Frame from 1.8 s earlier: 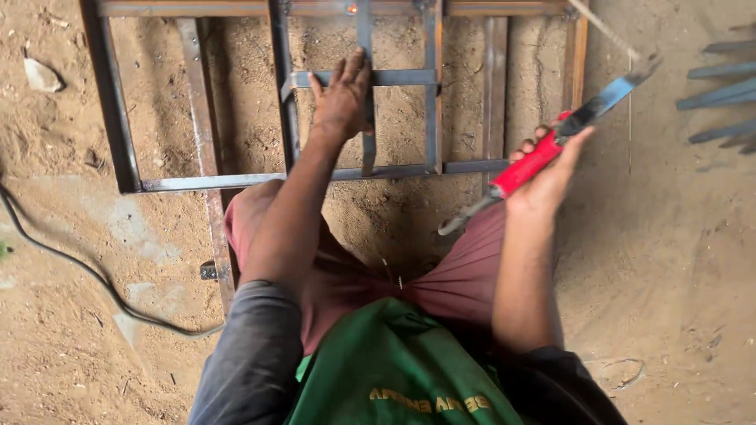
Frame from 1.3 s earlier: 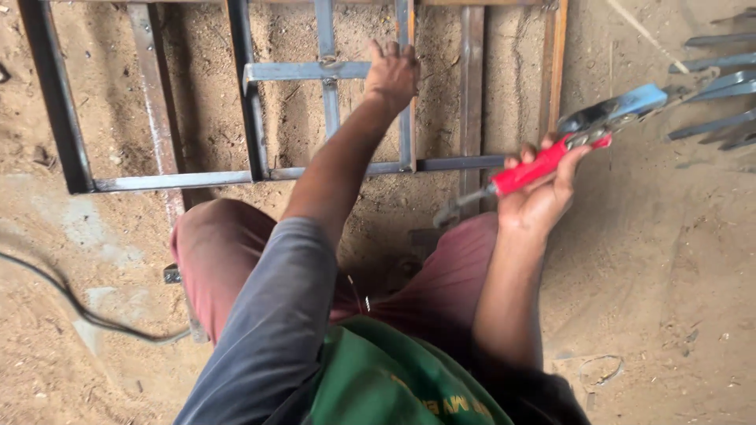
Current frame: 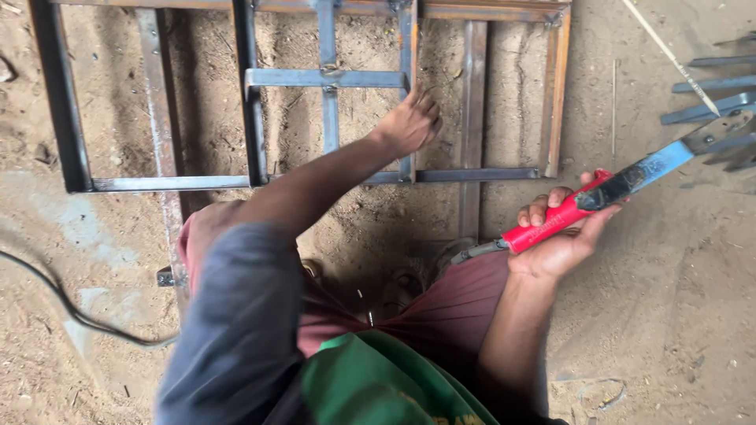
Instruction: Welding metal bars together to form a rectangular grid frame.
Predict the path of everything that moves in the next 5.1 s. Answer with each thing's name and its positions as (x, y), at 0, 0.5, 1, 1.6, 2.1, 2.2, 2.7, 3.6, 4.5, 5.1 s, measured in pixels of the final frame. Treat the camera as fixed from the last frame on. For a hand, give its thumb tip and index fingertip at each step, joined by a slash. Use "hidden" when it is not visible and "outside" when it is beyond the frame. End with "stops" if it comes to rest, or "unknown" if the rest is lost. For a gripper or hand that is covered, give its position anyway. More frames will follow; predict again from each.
red and blue welding electrode holder: (614, 189) (424, 257) (335, 222) (319, 209) (316, 207) (315, 208) (312, 211) stops
left hand: (420, 126)/(429, 113) (219, 81)/(210, 64) (262, 81)/(246, 79) (262, 88)/(251, 81) (263, 87)/(253, 82) (263, 87)/(253, 82) (258, 87)/(250, 82) (249, 88)/(242, 84) stops
right hand: (621, 213)/(587, 181) (436, 275)/(423, 255) (347, 237)/(330, 244) (329, 221)/(316, 222) (328, 220)/(315, 225) (328, 220)/(313, 225) (325, 223)/(309, 228) (320, 227)/(302, 228) (318, 224)/(298, 220) (318, 224)/(301, 226)

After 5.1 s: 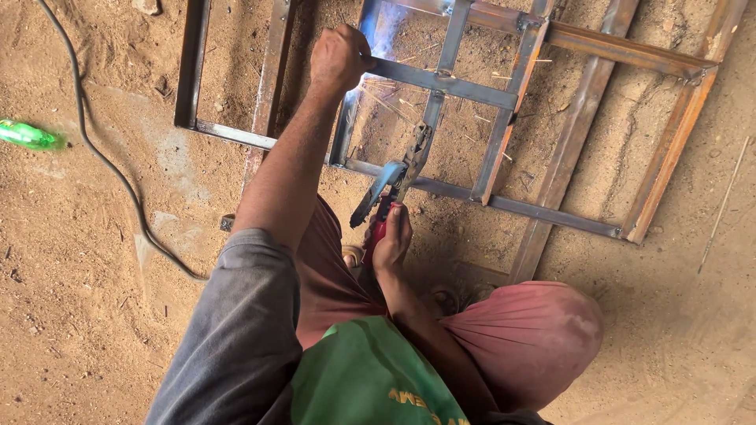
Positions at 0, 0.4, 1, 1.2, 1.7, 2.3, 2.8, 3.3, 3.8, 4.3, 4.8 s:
red and blue welding electrode holder: (391, 194) (392, 193) (391, 194) (391, 194) (390, 194) (389, 195) (390, 194) (388, 193) (391, 190) (367, 174) (616, 214)
left hand: (372, 60)/(363, 54) (373, 62)/(364, 56) (371, 61)/(364, 55) (370, 61)/(364, 55) (370, 60)/(364, 54) (371, 60)/(365, 54) (373, 61)/(366, 53) (373, 59)/(366, 51) (371, 62)/(359, 51) outside (448, 70)/(471, 45)
right hand: (400, 207)/(382, 204) (400, 208)/(384, 204) (399, 208)/(382, 206) (399, 208)/(381, 206) (399, 208)/(379, 207) (398, 208)/(379, 203) (398, 209)/(378, 210) (398, 207)/(378, 205) (399, 206)/(381, 208) (383, 205)/(380, 195) (583, 237)/(598, 207)

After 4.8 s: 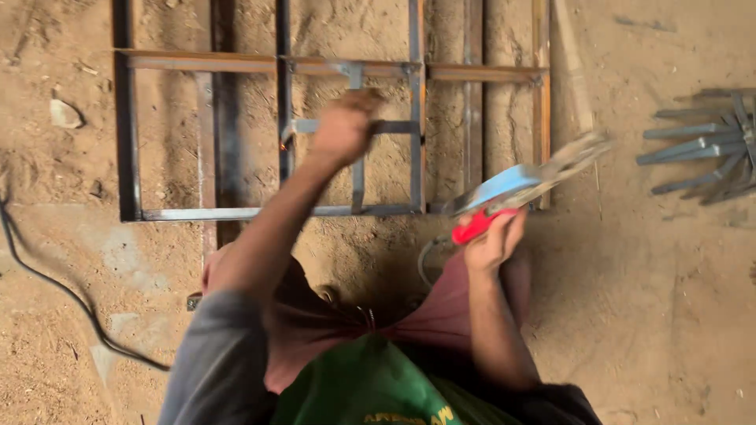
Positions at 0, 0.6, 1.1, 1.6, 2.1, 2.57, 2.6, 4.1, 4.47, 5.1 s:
red and blue welding electrode holder: (517, 191) (537, 179) (581, 204) (413, 267) (401, 247) (403, 232) (403, 230) (405, 235) (406, 232) (404, 226)
left hand: (367, 120)/(378, 98) (405, 138)/(410, 134) (382, 142)/(414, 125) (375, 143)/(407, 123) (373, 138)/(410, 131) (371, 135)/(408, 131) (371, 135)/(409, 131) (370, 139)/(405, 132) (375, 137)/(405, 130) (372, 146)/(403, 133)
right hand: (502, 214)/(505, 190) (528, 199)/(526, 179) (570, 230)/(592, 211) (426, 288)/(440, 271) (404, 267)/(421, 251) (404, 250)/(420, 235) (405, 249)/(418, 235) (406, 251)/(418, 237) (408, 247)/(420, 234) (406, 241)/(416, 231)

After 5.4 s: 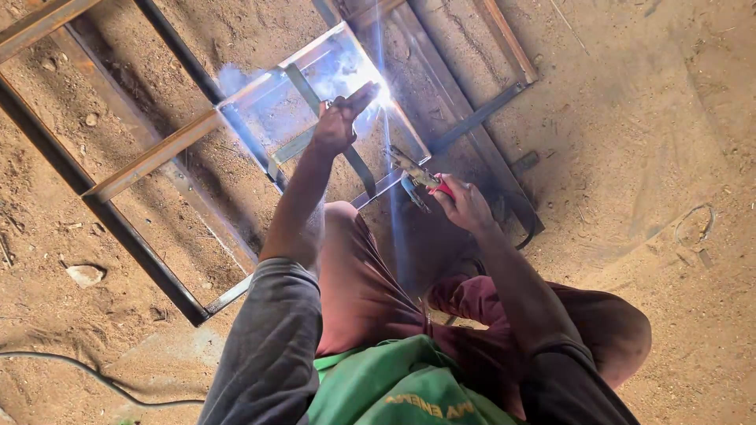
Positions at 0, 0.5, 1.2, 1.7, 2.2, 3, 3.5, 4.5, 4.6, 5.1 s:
left hand: (346, 123)/(376, 90) (352, 131)/(372, 96) (345, 120)/(376, 91) (346, 119)/(376, 92) (349, 131)/(369, 98) (351, 112)/(363, 101) (351, 105)/(359, 106) (351, 116)/(376, 82) (351, 116)/(368, 90) (344, 114)/(375, 88)

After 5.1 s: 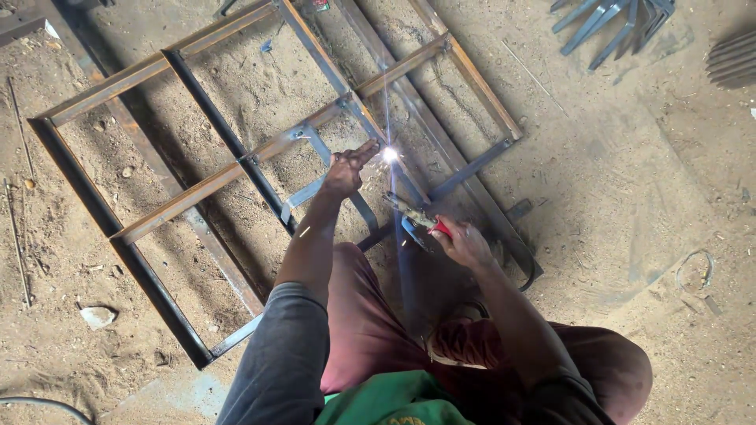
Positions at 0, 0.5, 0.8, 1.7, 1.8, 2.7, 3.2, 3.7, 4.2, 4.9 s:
red and blue welding electrode holder: (425, 222) (427, 222) (429, 222) (644, 201) (598, 179) (465, 100) (456, 102) (502, 90) (480, 136) (524, 95)
left hand: (350, 169)/(378, 146) (355, 167)/(376, 147) (358, 172)/(373, 148) (358, 174)/(366, 143) (356, 171)/(367, 145) (363, 204)/(339, 198) (371, 232)/(375, 231) (367, 230)/(346, 202) (374, 223)/(352, 192) (371, 224)/(356, 196)
right hand: (434, 232)/(437, 215) (433, 230)/(437, 214) (434, 230)/(438, 216) (622, 202)/(622, 187) (617, 212)/(580, 173) (462, 131)/(456, 101) (467, 128)/(446, 96) (524, 118)/(502, 92) (504, 162)/(489, 128) (522, 126)/(511, 94)

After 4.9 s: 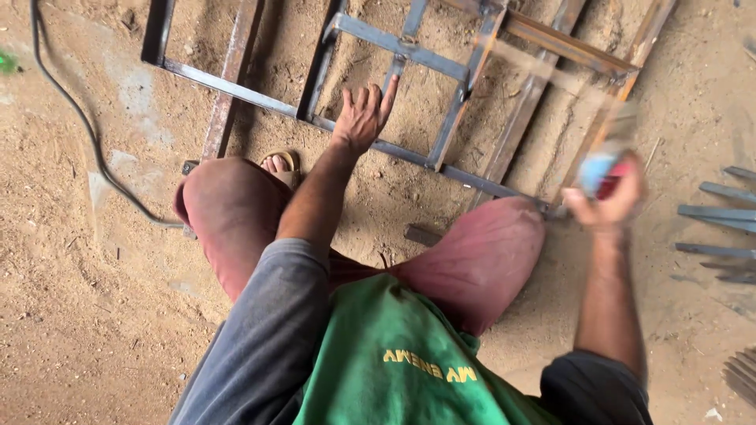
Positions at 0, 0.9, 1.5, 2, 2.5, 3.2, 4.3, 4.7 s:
red and blue welding electrode holder: (610, 163) (524, 151) (483, 140) stops
right hand: (571, 184)/(603, 150) (517, 185)/(531, 155) (478, 160)/(483, 154) (475, 158)/(479, 153) (476, 157)/(481, 153) (477, 154)/(480, 149) stops

